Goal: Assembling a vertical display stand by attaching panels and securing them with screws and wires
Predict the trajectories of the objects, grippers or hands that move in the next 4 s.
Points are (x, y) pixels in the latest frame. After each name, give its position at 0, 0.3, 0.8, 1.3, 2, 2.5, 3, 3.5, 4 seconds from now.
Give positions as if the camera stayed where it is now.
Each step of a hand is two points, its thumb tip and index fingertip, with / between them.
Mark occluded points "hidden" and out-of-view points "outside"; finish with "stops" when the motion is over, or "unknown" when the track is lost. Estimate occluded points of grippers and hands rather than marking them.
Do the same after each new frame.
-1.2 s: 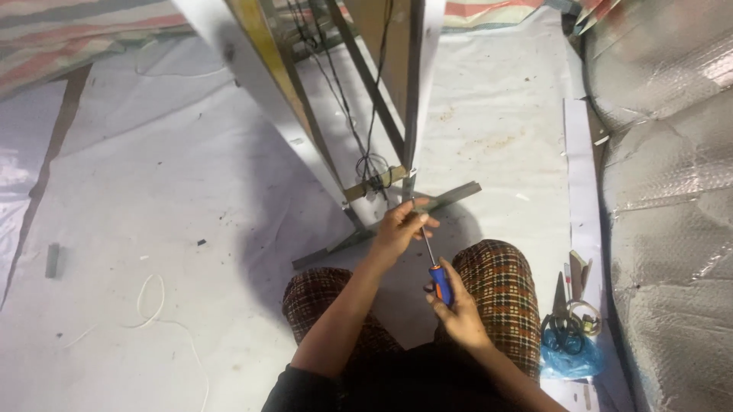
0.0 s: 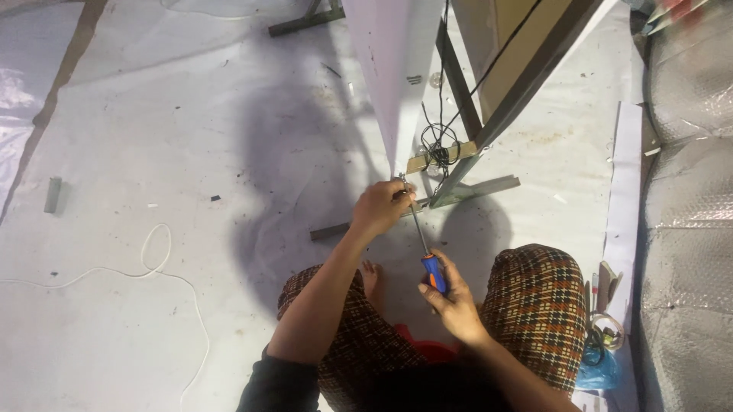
blue and orange screwdriver: (429, 259) (427, 259) (423, 259) (421, 260) (550, 267) hidden hidden hidden hidden
metal-framed display stand with white panels: (447, 97) (447, 97) (447, 97) (447, 97) (447, 97) (447, 97) (455, 64) (465, 77) (479, 117)
left hand: (412, 193)/(413, 196) (408, 195)/(413, 200) (406, 193)/(410, 196) (410, 185)/(415, 185) (443, 202)/(445, 193) (478, 215)/(479, 198) (413, 176)/(409, 165) (396, 119)/(362, 93) (397, 159)/(367, 134)
right hand: (421, 287)/(430, 252) (419, 289)/(427, 253) (417, 288)/(424, 254) (414, 295)/(426, 253) (528, 289)/(547, 251) (516, 273)/(520, 263) (483, 105)/(474, 108) (468, 111)/(458, 118) (479, 161)/(474, 161)

